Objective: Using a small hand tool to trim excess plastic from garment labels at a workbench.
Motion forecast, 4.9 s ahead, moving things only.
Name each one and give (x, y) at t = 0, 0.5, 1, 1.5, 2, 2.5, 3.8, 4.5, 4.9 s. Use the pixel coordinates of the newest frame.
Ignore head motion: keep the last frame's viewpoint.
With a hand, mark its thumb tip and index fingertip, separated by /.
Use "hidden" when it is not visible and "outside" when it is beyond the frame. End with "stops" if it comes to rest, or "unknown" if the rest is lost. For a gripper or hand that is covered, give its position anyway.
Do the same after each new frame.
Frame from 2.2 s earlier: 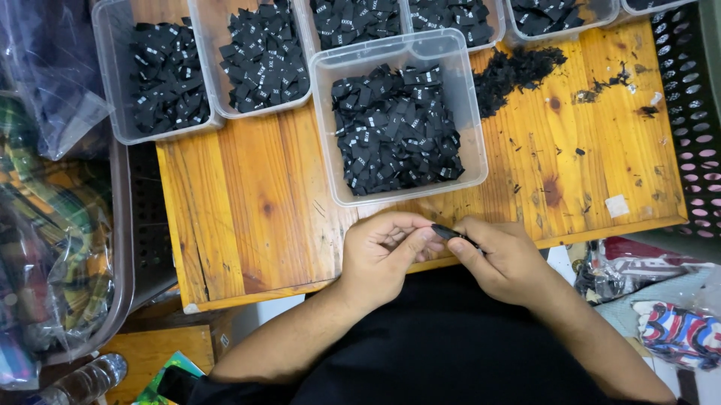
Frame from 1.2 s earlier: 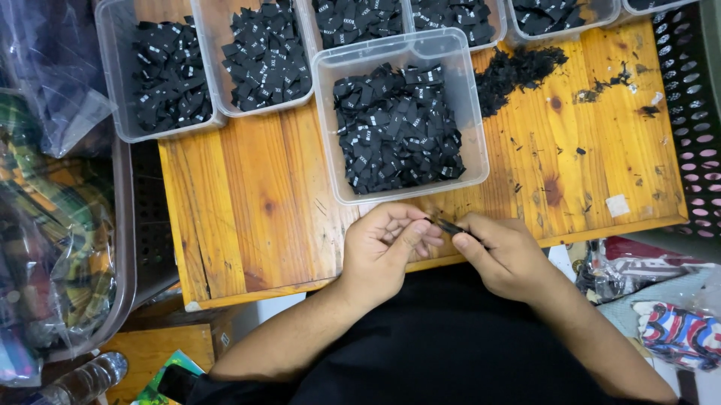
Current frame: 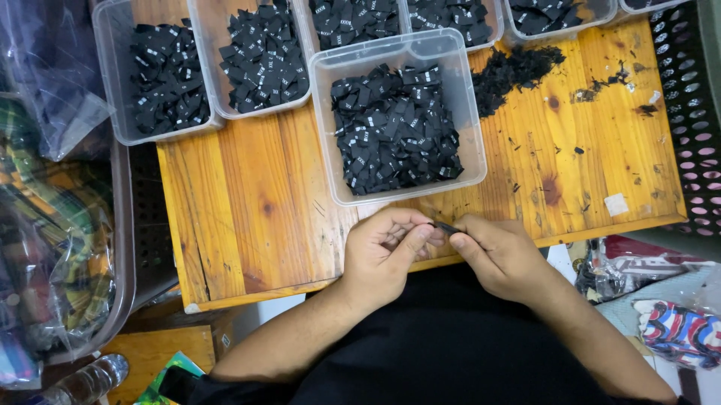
small black thread snips: (458, 233) (458, 236) (458, 236) (459, 233) (463, 226) (490, 218) (483, 229) stops
small black garment label: (435, 225) (434, 228) (435, 227) (436, 226) (437, 226) (443, 226) (445, 230) (448, 240) (450, 234)
left hand: (431, 228)/(433, 221) (434, 229)/(436, 223) (435, 229)/(437, 222) (432, 229)/(434, 223) (432, 230)/(437, 220) (438, 233)/(445, 210) (438, 235)/(439, 213) (447, 243)/(447, 214) (450, 240)/(452, 213)
right hand: (457, 231)/(450, 249) (453, 235)/(451, 250) (454, 235)/(451, 252) (458, 232)/(452, 250) (462, 231)/(452, 240) (464, 222)/(458, 219) (456, 234)/(456, 232) (452, 240)/(455, 233) (459, 230)/(455, 227)

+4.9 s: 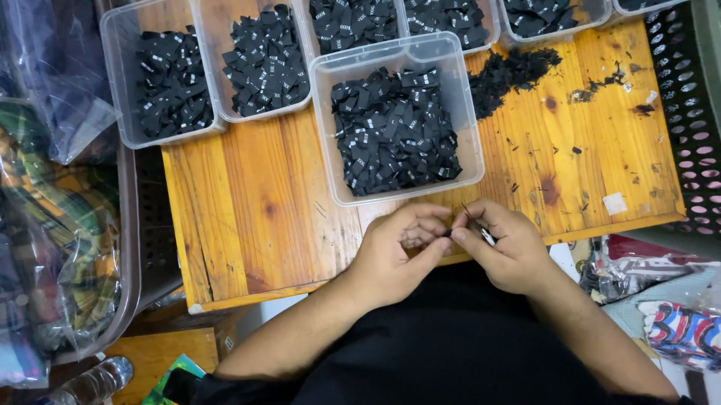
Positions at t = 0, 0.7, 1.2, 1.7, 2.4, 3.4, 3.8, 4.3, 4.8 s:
small black thread snips: (480, 227) (476, 228) (465, 224) (460, 222) (454, 228) stops
small black garment label: (447, 233) (448, 229) (445, 225) (431, 215) (427, 219) (429, 220) (428, 218) (435, 222) (436, 223)
left hand: (447, 239)/(449, 212) (445, 236)/(449, 228) (437, 229)/(443, 227) (424, 220)/(429, 213) (425, 221)/(426, 208) (428, 222)/(428, 212) (424, 219)/(424, 212) (432, 223)/(434, 215) (432, 227)/(433, 219)
right hand: (456, 229)/(453, 226) (456, 225)/(453, 223) (471, 225)/(451, 231) (464, 219)/(444, 229) (455, 224)/(438, 235) (452, 228)/(438, 237) (452, 227)/(441, 238) (456, 231)/(443, 236) (455, 233)/(443, 237)

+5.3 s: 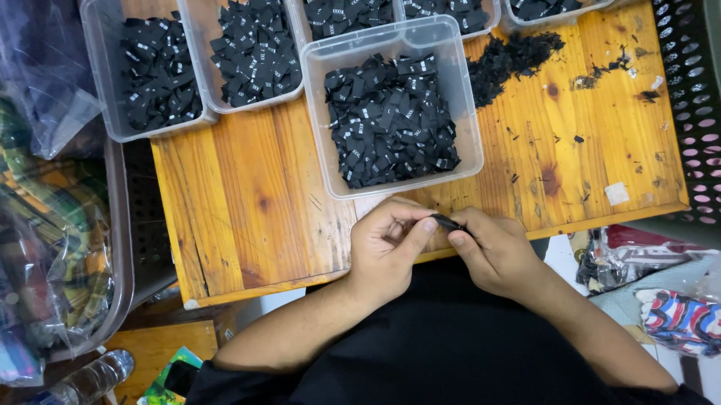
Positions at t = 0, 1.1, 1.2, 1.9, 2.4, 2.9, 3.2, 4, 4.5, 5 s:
small black thread snips: (456, 226) (457, 225) (457, 225) (455, 226) (456, 220) (487, 214) (501, 198) (497, 208) (500, 212) (498, 215)
small black garment label: (436, 217) (439, 218) (439, 219) (437, 218) (434, 213) (449, 222) (457, 210) (450, 217) hidden hidden
left hand: (431, 219)/(431, 212) (436, 221)/(435, 216) (435, 221)/(435, 213) (434, 222)/(434, 218) (430, 216)/(433, 208) (443, 224)/(451, 200) (434, 221)/(446, 208) (439, 224)/(443, 228) (241, 79)/(250, 89) (253, 84)/(258, 86)
right hand: (455, 225)/(445, 233) (456, 225)/(446, 234) (455, 228)/(446, 236) (452, 226)/(449, 239) (462, 220)/(447, 228) (460, 219)/(458, 215) (471, 204)/(468, 202) (478, 213)/(469, 199) (479, 218)/(473, 198) (474, 221)/(469, 202)

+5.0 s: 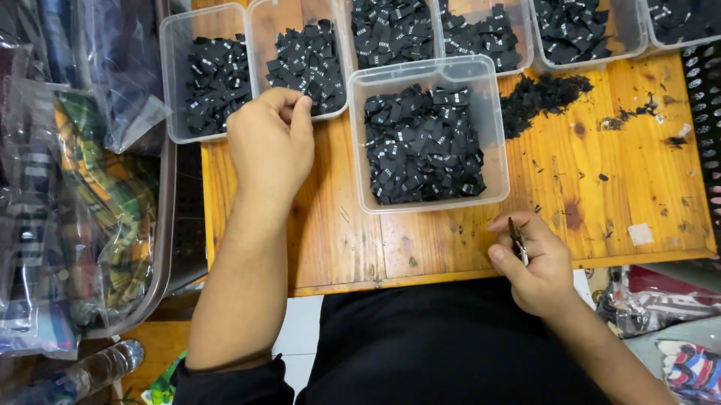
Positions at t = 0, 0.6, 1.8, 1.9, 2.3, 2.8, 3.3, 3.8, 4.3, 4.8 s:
small black thread snips: (518, 243) (515, 246) (516, 245) (514, 244) (503, 236) (495, 251) (495, 249) (492, 257) stops
small black garment label: hidden hidden hidden (471, 178) (469, 259) (453, 249) (454, 242) (455, 248) stops
left hand: (302, 102)/(305, 104) (384, 140)/(390, 130) (455, 148)/(451, 147) (468, 184)/(469, 176) (468, 270)/(470, 250) (454, 249)/(462, 247) (454, 247)/(459, 238) (453, 249)/(455, 252) (451, 250)/(454, 257) (451, 251)/(451, 258)
right hand: (494, 246)/(491, 228) (489, 248)/(489, 231) (488, 248)/(484, 231) (490, 248)/(484, 233) (507, 243)/(479, 238) (482, 257)/(471, 233) (489, 251)/(484, 231) (478, 257)/(472, 243) (475, 260)/(473, 246) (472, 261)/(470, 248)

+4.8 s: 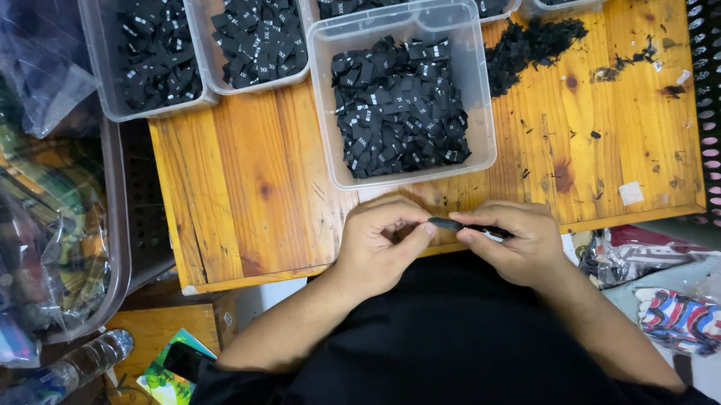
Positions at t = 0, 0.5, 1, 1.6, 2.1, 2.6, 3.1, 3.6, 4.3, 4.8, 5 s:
small black thread snips: (474, 228) (475, 224) (475, 226) (484, 218) (506, 201) (509, 215) (488, 222) (480, 220) (495, 219) (491, 214) (489, 219)
small black garment label: (434, 222) (433, 221) (434, 220) (459, 221) (480, 222) (465, 225) (451, 228) (439, 220) (454, 231) (447, 222) (449, 223)
left hand: (433, 223)/(433, 230) (432, 222)/(435, 229) (433, 222)/(435, 227) (431, 222)/(439, 224) (451, 242)/(476, 208) (472, 238)/(492, 211) (444, 232)/(448, 224) (437, 224)/(431, 213) (450, 235)/(454, 221) (441, 226)/(445, 214) (445, 231)/(447, 218)
right hand: (457, 231)/(454, 218) (465, 230)/(464, 207) (465, 230)/(465, 210) (479, 221)/(476, 199) (509, 217)/(541, 180) (474, 230)/(519, 148) (488, 238)/(472, 182) (471, 227)/(463, 203) (459, 228)/(459, 223) (461, 224)/(458, 213) (455, 224)/(457, 217)

